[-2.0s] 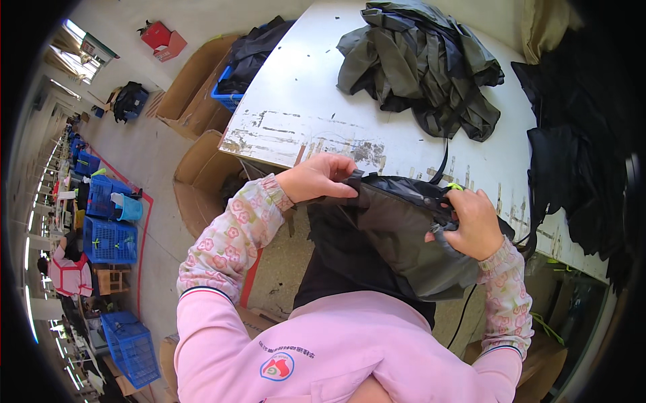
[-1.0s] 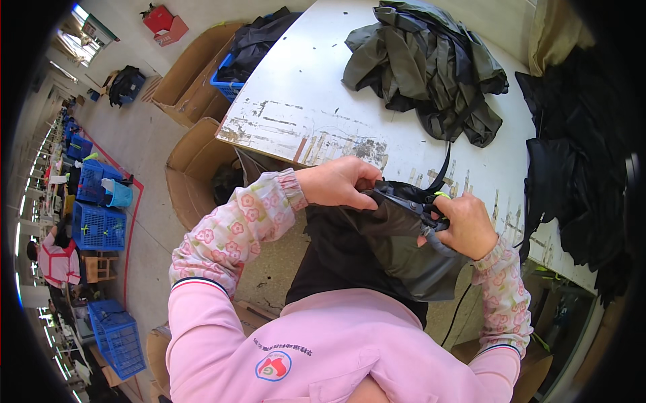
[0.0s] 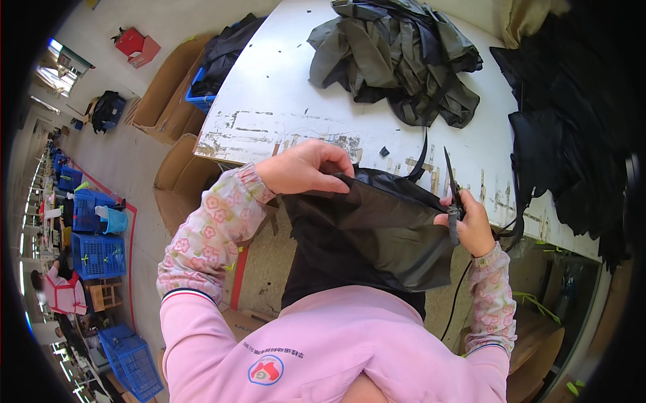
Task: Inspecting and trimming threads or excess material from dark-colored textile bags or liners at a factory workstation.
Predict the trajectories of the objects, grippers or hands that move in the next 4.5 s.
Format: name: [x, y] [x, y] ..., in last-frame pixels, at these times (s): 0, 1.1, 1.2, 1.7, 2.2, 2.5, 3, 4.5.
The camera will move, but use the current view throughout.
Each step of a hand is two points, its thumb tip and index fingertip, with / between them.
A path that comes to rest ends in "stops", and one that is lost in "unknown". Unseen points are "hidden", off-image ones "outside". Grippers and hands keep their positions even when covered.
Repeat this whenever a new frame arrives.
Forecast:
black scissors with neon-green wrap: [454, 201] [452, 241] [428, 247] [445, 251] [445, 250] [445, 251] [442, 250] [544, 149]
olive and black fabric bag: [389, 224] [396, 179] [392, 178] [382, 184] [385, 181] [385, 185] [381, 187] hidden
left hand: [345, 194]/[347, 186] [306, 165]/[307, 154] [299, 164]/[302, 154] [287, 156]/[288, 154] [303, 180]/[307, 158] [308, 183]/[313, 179] [309, 182]/[315, 181] [323, 107]/[319, 69]
right hand: [438, 220]/[453, 207] [446, 252]/[451, 238] [430, 259]/[437, 243] [445, 259]/[448, 243] [448, 257]/[449, 243] [447, 256]/[449, 244] [446, 255]/[446, 245] [489, 198]/[511, 175]

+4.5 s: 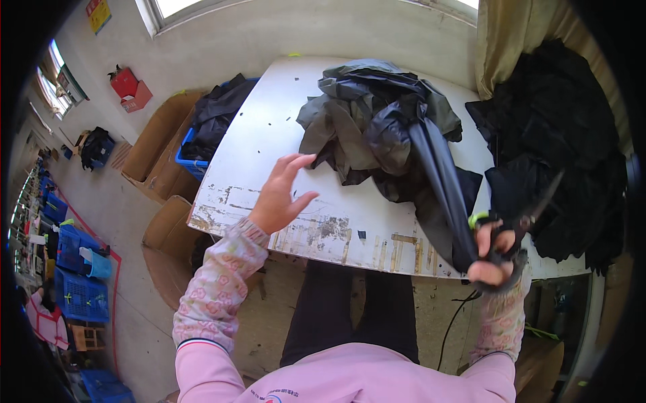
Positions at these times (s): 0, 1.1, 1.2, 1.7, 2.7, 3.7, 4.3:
black scissors with neon-green wrap: [515, 227] [532, 235] [516, 225] [446, 214] [466, 296] [453, 291] [377, 310]
olive and black fabric bag: [439, 186] [396, 254] [387, 238] [379, 242] [377, 285] [372, 287] [360, 285]
left hand: [316, 195]/[313, 158] [277, 207]/[274, 201] [290, 195]/[280, 177] [294, 230]/[290, 220] [329, 320]/[329, 306] [317, 336]/[317, 321] [332, 322]/[332, 311]
right hand: [466, 276]/[485, 253] [519, 229]/[526, 228] [504, 223]/[512, 223] [439, 226]/[445, 215] [454, 309]/[460, 302] [444, 305]/[449, 297] [385, 334]/[399, 306]

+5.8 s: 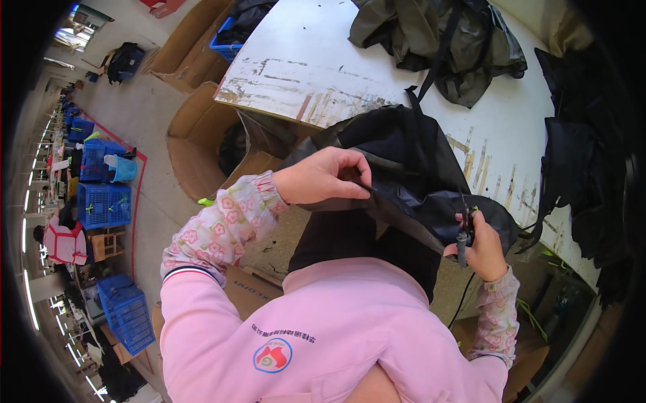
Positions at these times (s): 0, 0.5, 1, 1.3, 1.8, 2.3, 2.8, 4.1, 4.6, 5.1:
black scissors with neon-green wrap: [465, 228] [610, 275] [525, 135] [501, 202] [528, 216] [504, 211] [503, 204] [525, 250] [480, 240] [495, 194]
olive and black fabric bag: [404, 176] [458, 244] [453, 118] [454, 117] [437, 120] [418, 121] [377, 118] hidden hidden hidden
olive and black fabric bag: hidden hidden hidden hidden hidden hidden hidden [449, 122] [415, 182] [410, 183]
left hand: [367, 199]/[368, 189] [367, 253]/[364, 214] [382, 89]/[378, 72] [350, 122]/[345, 95] [263, 95]/[270, 95] [351, 143]/[353, 134] [234, 102]/[230, 102] [388, 66]/[389, 71] [286, 132]/[285, 123] [346, 146]/[353, 134]
right hand: [446, 249]/[466, 229] [581, 296]/[600, 276] [519, 157]/[526, 148] [490, 205]/[504, 194] [510, 214]/[520, 211] [490, 211]/[499, 209] [483, 209]/[494, 206] [485, 273]/[502, 247] [460, 245]/[472, 236] [488, 198]/[497, 188]

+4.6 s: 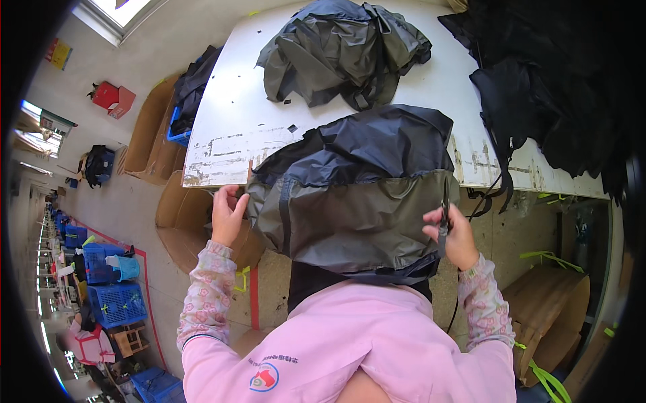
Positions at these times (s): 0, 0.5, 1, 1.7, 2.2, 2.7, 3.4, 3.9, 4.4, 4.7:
black scissors with neon-green wrap: [444, 220] [445, 172] [462, 170] [456, 170] [356, 174] [342, 176] [429, 223] [415, 239] [446, 238] [451, 233]
olive and black fabric bag: [358, 196] [359, 200] [360, 208] [361, 210] [342, 216] [339, 220] [338, 185] [350, 187] [356, 193] [350, 192]
left hand: [243, 197]/[240, 190] [294, 190]/[295, 179] [280, 173]/[279, 171] [292, 191]/[286, 178] [298, 191]/[299, 179] [306, 196]/[308, 183] [267, 138]/[268, 126] [331, 239]/[339, 225] [284, 230]/[257, 204] [265, 226]/[271, 212]
right hand: [427, 233]/[435, 219] [441, 179]/[444, 165] [448, 184]/[456, 174] [446, 186]/[453, 174] [367, 204]/[382, 169] [355, 207]/[366, 173] [425, 238]/[425, 223] [419, 245]/[416, 235] [438, 237]/[443, 230] [443, 230]/[448, 225]

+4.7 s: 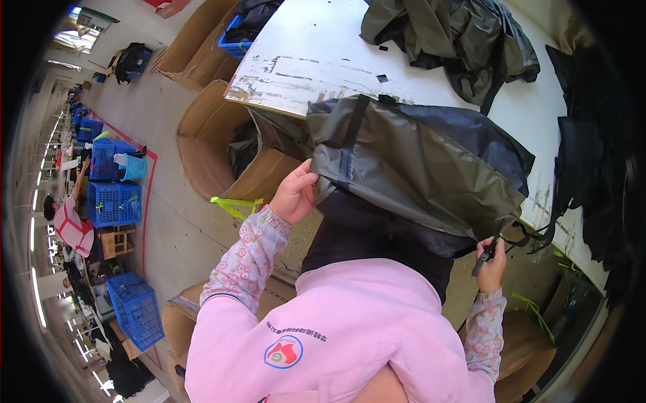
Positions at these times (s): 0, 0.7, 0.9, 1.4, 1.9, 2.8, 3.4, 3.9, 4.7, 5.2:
black scissors with neon-green wrap: [488, 253] [500, 244] [497, 242] [485, 233] [473, 177] [398, 139] [400, 185] [400, 189] stops
olive and black fabric bag: [419, 171] [414, 171] [411, 173] [376, 164] [315, 161] [361, 186] [367, 193] [369, 194] [374, 196] [375, 198]
left hand: [315, 172]/[326, 159] [316, 171]/[340, 170] [311, 171]/[338, 165] [247, 161]/[277, 131] [196, 162]/[218, 133] [321, 191]/[334, 167] [331, 193]/[344, 171] [336, 203]/[348, 182] stops
right hand: [481, 246]/[488, 245] [493, 238]/[499, 237] [491, 237]/[497, 236] [474, 232]/[482, 230] [456, 181]/[465, 170] [361, 180]/[378, 164] [406, 231]/[427, 185] [415, 224]/[432, 190] [411, 238]/[429, 188] [411, 240]/[429, 190]

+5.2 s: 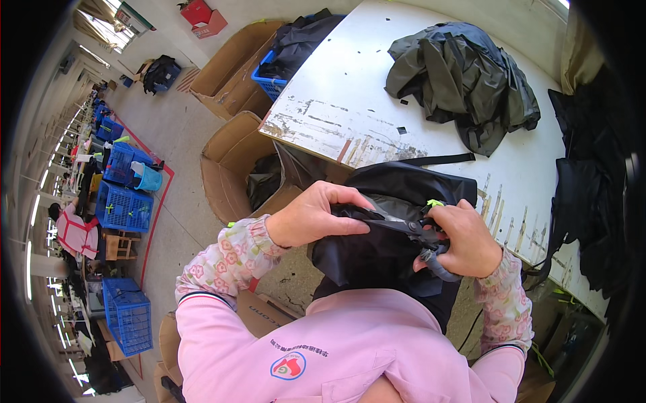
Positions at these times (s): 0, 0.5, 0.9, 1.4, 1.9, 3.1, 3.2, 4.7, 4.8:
black scissors with neon-green wrap: [415, 229] [440, 224] [500, 91] [505, 89] [570, 251] [532, 249] [527, 248] stops
olive and black fabric bag: [394, 232] [389, 222] [238, 167] hidden hidden hidden hidden hidden hidden
olive and black fabric bag: hidden hidden hidden [478, 109] [501, 237] [445, 226] [444, 226] [439, 233] [439, 231]
left hand: [364, 233]/[375, 218] [330, 210]/[336, 197] [124, 143]/[122, 141] [338, 111]/[331, 91] [476, 230]/[487, 205] [351, 175]/[356, 157] [364, 182]/[368, 163] [364, 232]/[362, 226] [363, 206]/[361, 197]
right hand: [420, 269]/[437, 228] [436, 236]/[454, 218] [482, 95]/[500, 99] [494, 97]/[505, 98] [517, 261]/[539, 250] [516, 260]/[528, 251] [512, 257]/[523, 249] [514, 257]/[522, 251] [514, 252]/[522, 246]

